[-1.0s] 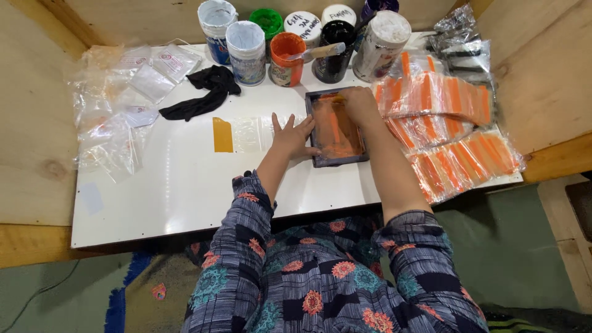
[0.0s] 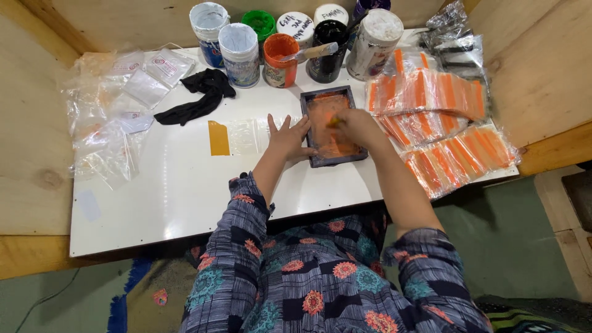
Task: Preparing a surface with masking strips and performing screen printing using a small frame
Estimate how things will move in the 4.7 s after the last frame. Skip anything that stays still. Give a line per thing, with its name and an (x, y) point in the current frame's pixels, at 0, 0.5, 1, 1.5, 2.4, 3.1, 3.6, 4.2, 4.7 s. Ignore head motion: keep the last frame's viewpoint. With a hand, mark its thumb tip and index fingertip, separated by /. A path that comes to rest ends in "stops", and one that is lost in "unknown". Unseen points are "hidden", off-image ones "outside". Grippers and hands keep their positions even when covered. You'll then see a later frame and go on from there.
small yellow squeegee: (336, 121) (322, 118) (331, 140) (336, 106) (326, 101) (328, 133) (334, 120) (314, 108) (323, 151)
right hand: (337, 126)/(333, 123) (323, 114)/(321, 116) (334, 140)/(329, 141) (340, 106)/(337, 105) (328, 104)/(326, 100) (332, 136)/(329, 134) (336, 126)/(334, 122) (314, 110)/(314, 110) (327, 153)/(325, 153)

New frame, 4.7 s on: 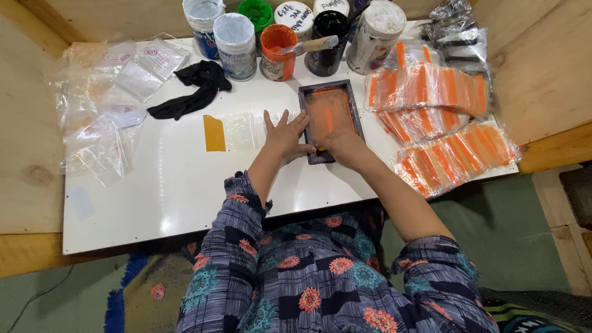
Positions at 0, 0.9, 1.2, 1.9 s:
small yellow squeegee: (322, 147) (329, 99) (328, 103) (336, 126)
left hand: (317, 151)/(308, 117) (315, 138)/(306, 110) (312, 137)/(306, 107) (314, 146)/(308, 106)
right hand: (327, 149)/(324, 149) (330, 102)/(325, 99) (330, 105)/(324, 102) (335, 130)/(330, 132)

